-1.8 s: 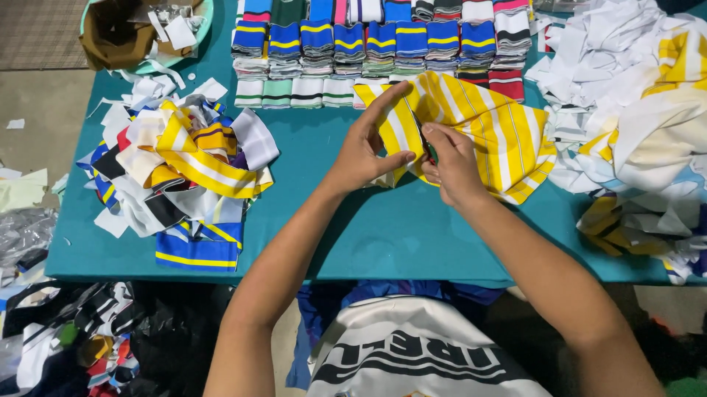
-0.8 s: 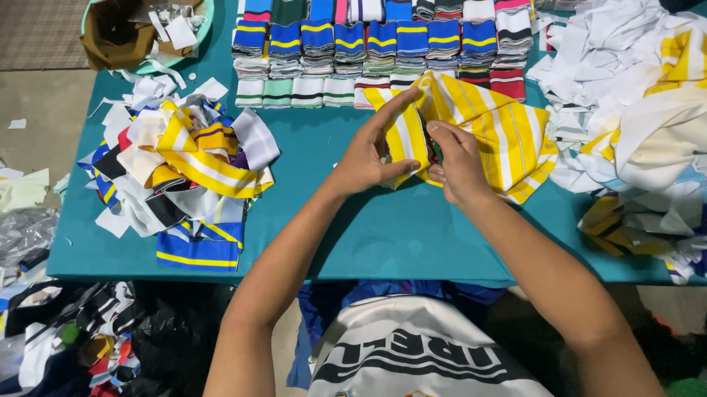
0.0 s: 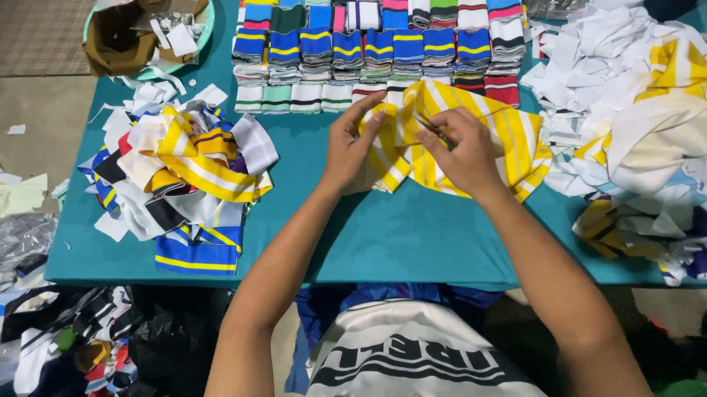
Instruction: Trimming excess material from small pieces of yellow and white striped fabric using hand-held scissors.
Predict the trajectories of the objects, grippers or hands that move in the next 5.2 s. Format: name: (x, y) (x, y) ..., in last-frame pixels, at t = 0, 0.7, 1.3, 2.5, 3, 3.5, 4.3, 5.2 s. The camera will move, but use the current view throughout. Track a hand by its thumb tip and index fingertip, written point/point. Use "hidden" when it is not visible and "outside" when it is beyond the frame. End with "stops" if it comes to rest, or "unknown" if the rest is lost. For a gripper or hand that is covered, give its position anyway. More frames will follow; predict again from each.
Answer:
small thread snips with red and green handles: (436, 130) (487, 118) (451, 141) (467, 113) (479, 105) (487, 101) (413, 138) (414, 143)
yellow and white striped fabric piece: (481, 138) (452, 153) (459, 161) (451, 151) (455, 149) (457, 149) (481, 150) (486, 153)
yellow band with one white stripe: (382, 154) (370, 166) (374, 167) (372, 165) (373, 163) (375, 165) (380, 161) (390, 138)
left hand: (383, 113)/(384, 90) (361, 111)/(372, 95) (370, 116)/(388, 99) (372, 123)/(397, 110) (381, 137)/(393, 113) (381, 133)/(399, 112) (381, 119)/(399, 105) (409, 141)/(401, 94)
right hand: (416, 132)/(428, 123) (464, 106)/(484, 116) (449, 152)/(447, 141) (458, 112)/(455, 111) (468, 106)/(466, 98) (477, 106)/(475, 94) (419, 138)/(408, 158) (418, 126)/(416, 166)

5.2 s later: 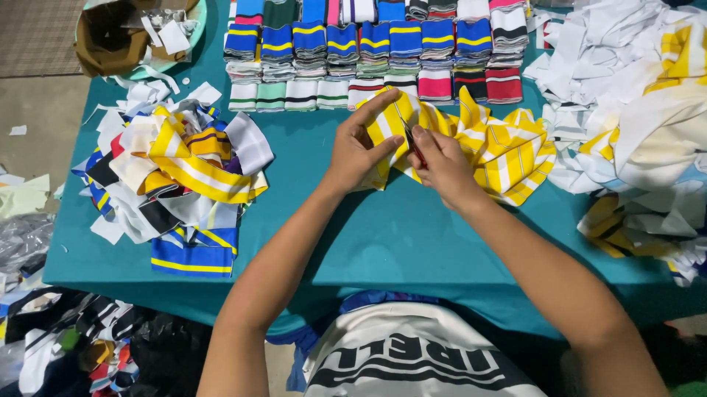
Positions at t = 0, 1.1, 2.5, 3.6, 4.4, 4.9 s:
small thread snips with red and green handles: (411, 139) (416, 142) (428, 148) (431, 144) (422, 135) (479, 122)
yellow and white striped fabric piece: (486, 149) (479, 148) (486, 148) (460, 164) stops
yellow band with one white stripe: (386, 135) (393, 136) (404, 142) (409, 147) (387, 138) (368, 126)
left hand: (406, 137)/(396, 88) (415, 145)/(397, 86) (428, 165)/(416, 94) (428, 173)/(419, 94) (382, 118)/(360, 72) (249, 82)/(222, 65)
right hand: (415, 121)/(413, 164) (418, 124)/(418, 157) (422, 110)/(417, 148) (431, 113)/(425, 150) (392, 157)/(406, 140) (462, 155)/(462, 133)

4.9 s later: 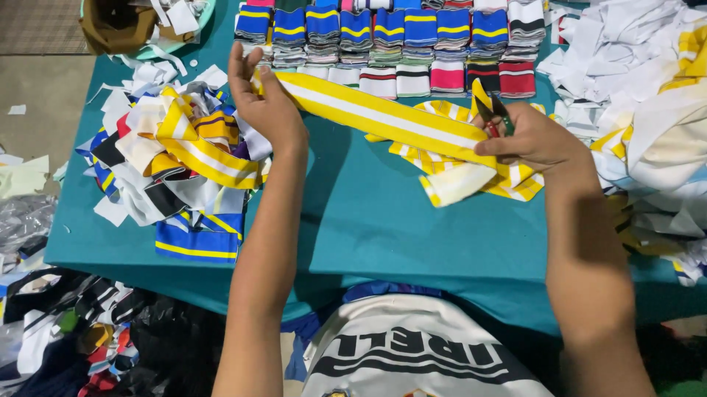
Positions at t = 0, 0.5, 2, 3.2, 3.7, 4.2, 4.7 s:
small thread snips with red and green handles: (494, 117) (542, 97) (489, 101) (473, 120) (473, 118) (431, 139) (443, 120)
yellow band with one white stripe: (381, 117) (392, 105) (407, 114) (425, 138) (408, 126) (388, 133) (324, 113)
left hand: (261, 67)/(235, 49) (230, 66)/(197, 49) (387, 102)/(402, 96) (431, 141)/(433, 118) (414, 121)/(407, 118) (370, 87)/(377, 91) (306, 63)/(308, 63)
right hand: (476, 150)/(476, 127) (513, 127)/(506, 100) (457, 113)/(456, 102) (441, 137)/(433, 120) (430, 128)/(440, 88) (406, 153)/(424, 162) (420, 130)/(415, 131)

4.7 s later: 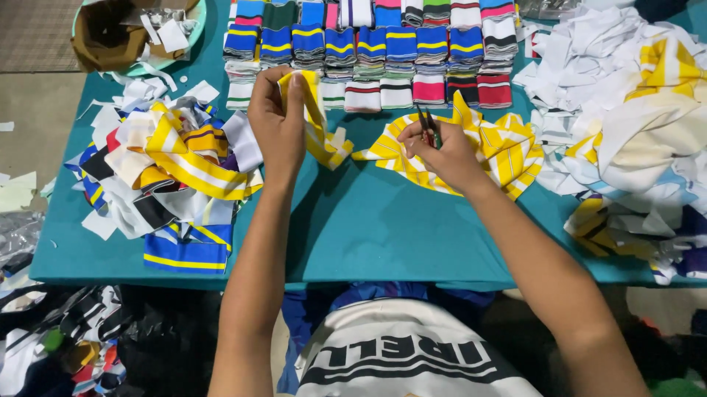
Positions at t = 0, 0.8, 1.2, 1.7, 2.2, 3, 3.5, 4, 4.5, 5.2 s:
small thread snips with red and green handles: (429, 129) (453, 132) (459, 139) (489, 119) (474, 130) (505, 95) (477, 134) (503, 109) (494, 127) (531, 95)
yellow and white striped fabric piece: (470, 152) (457, 159) (458, 157) (410, 164) (403, 172) (407, 140) (415, 130) (407, 135) (415, 123) (423, 116)
yellow band with one white stripe: (314, 124) (217, 159) stops
left hand: (296, 76)/(298, 76) (396, 162)/(385, 142) (397, 124)/(403, 125) (375, 113)/(385, 113) (369, 129)/(373, 133) (340, 101)/(328, 106) (345, 107)/(353, 114) (338, 103)/(312, 97) (344, 106)/(338, 113) (351, 118)/(350, 83)
right hand: (407, 139)/(402, 140) (450, 141)/(451, 133) (437, 164)/(441, 145) (458, 135)/(451, 121) (449, 141)/(451, 140) (485, 101)/(501, 84) (460, 143)/(470, 148) (479, 114)/(492, 111) (475, 148)/(492, 145) (512, 88)/(516, 84)

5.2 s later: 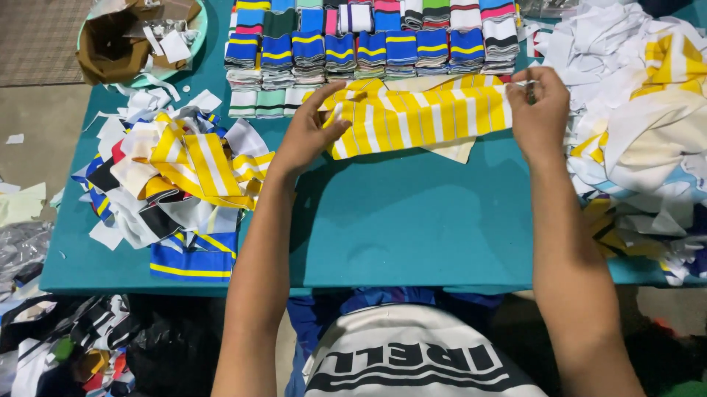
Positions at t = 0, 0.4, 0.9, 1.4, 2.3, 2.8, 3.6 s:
small thread snips with red and green handles: (530, 92) (499, 99) (414, 145) (436, 136) (426, 145) (426, 138) (447, 130)
left hand: (349, 120)/(348, 86) (364, 132)/(372, 106) (374, 126)/(374, 119) (389, 129)/(386, 91) (391, 139)/(400, 116) (382, 130)/(389, 99) (376, 121)/(387, 107)
right hand: (512, 85)/(515, 81) (476, 101)/(491, 97) (419, 147)/(415, 141) (429, 121)/(422, 129) (417, 139)/(415, 142) (430, 142)/(425, 129) (428, 131)/(435, 118)

